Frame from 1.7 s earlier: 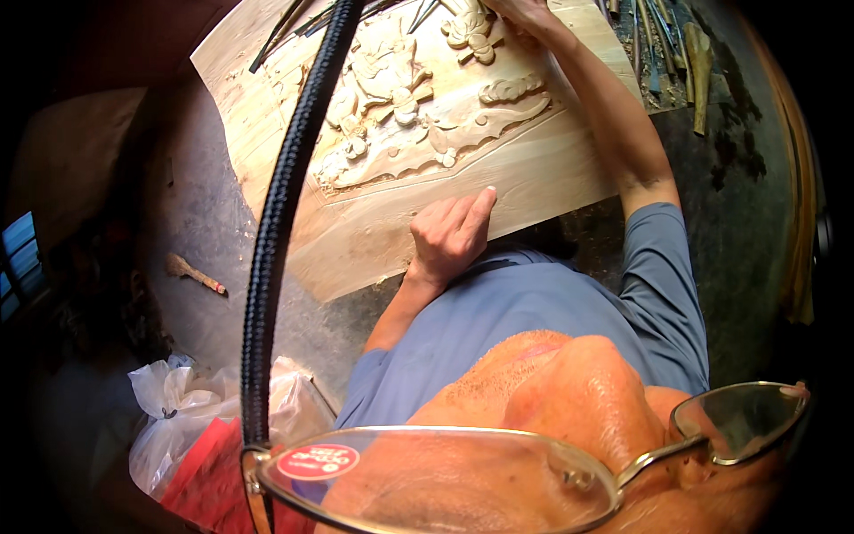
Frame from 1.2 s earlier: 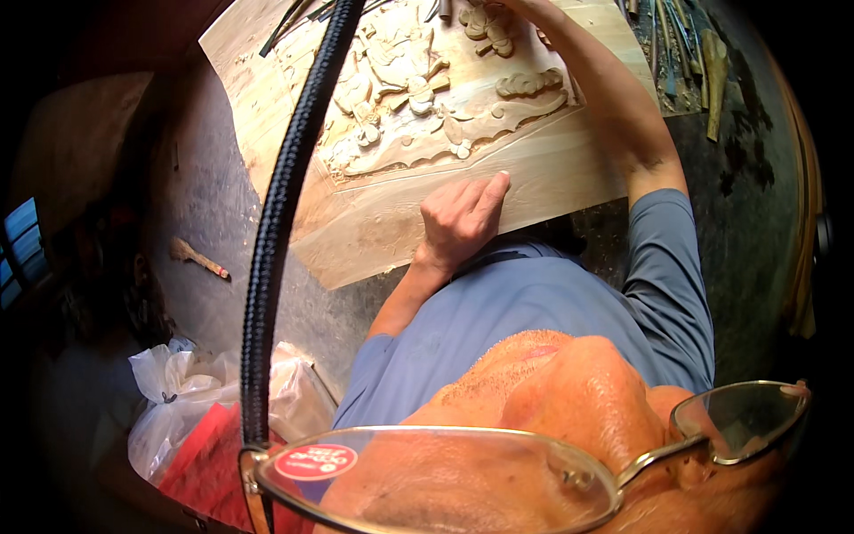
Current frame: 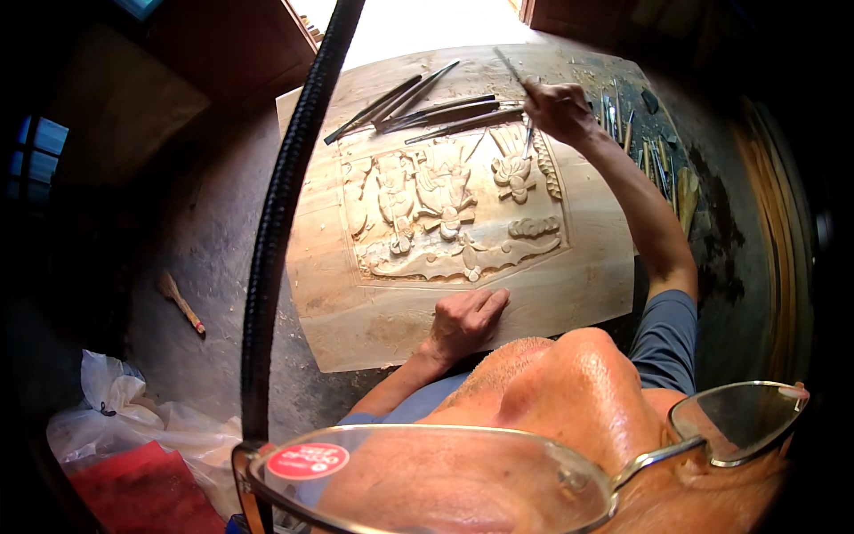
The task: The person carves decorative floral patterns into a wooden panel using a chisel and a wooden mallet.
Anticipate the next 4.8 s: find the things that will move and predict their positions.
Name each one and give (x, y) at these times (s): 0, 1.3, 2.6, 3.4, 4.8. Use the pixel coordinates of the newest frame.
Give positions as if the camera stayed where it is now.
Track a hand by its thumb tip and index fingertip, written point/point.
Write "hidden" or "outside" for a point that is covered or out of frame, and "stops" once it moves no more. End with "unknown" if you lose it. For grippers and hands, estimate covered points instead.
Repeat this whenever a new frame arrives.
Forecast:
dark steel carving chisel: (514, 72) (574, 98) (595, 247) hidden (605, 246)
slim shiny steel chisel: (530, 127) (545, 113) hidden hidden hidden
left hand: (496, 303)/(503, 294) (505, 300)/(511, 293) (606, 250)/(605, 211) (626, 246)/(613, 196) (632, 237)/(629, 198)
right hand: (529, 93)/(533, 92) (575, 96)/(573, 90) (610, 242)/(606, 233) (607, 232)/(605, 228) (634, 243)/(629, 231)

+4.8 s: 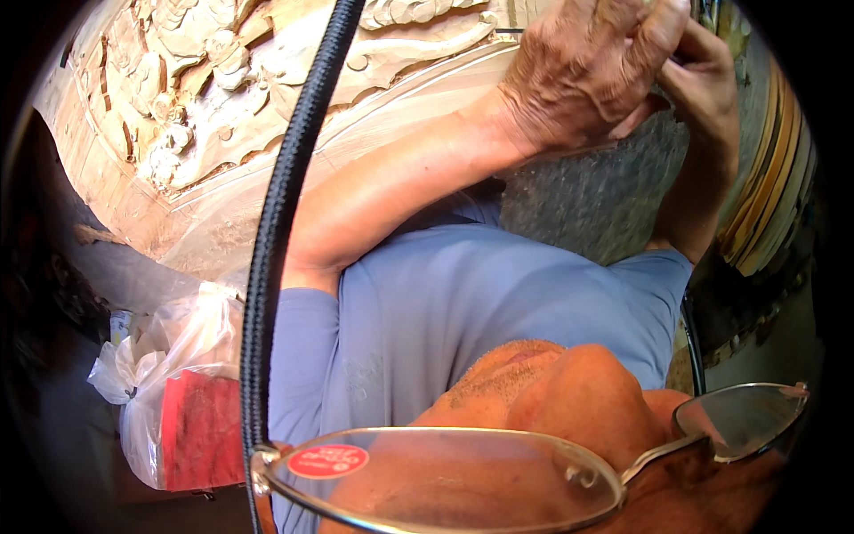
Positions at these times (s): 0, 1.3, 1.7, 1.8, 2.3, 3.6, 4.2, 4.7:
dark steel carving chisel: (587, 37) hidden hidden hidden (627, 83) (601, 45) hidden hidden
left hand: (647, 45)/outside (656, 44)/outside (650, 32)/outside (651, 32)/outside (707, 104)/(778, 105) (660, 95)/outside (660, 88)/outside (685, 110)/(735, 64)

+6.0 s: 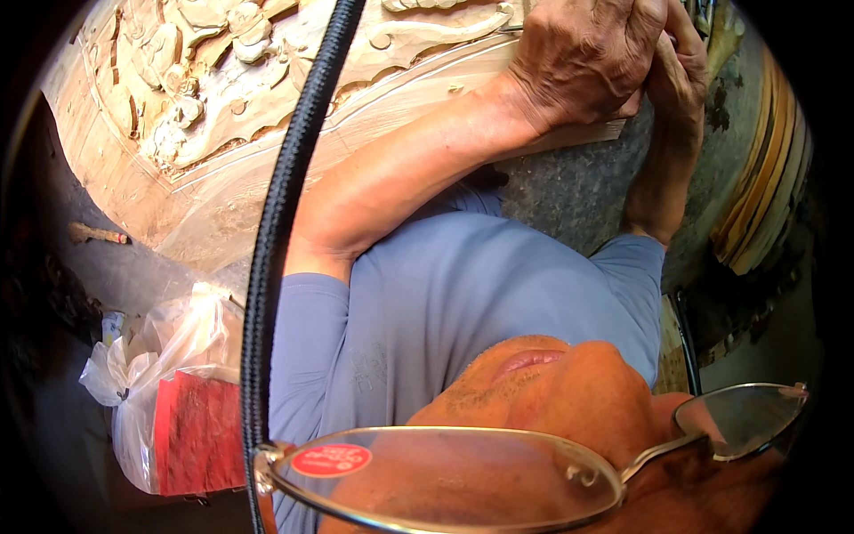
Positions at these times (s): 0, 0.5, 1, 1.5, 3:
dark steel carving chisel: (587, 29) (617, 38) (643, 47) (636, 47) hidden
left hand: (646, 54)/outside (659, 70)/(690, 32) (468, 31)/(507, 9) (456, 17)/(481, 8) (463, 134)/(460, 123)
right hand: (648, 19)/outside (684, 64)/(661, 26) (676, 58)/(643, 29) (672, 54)/(637, 29) outside

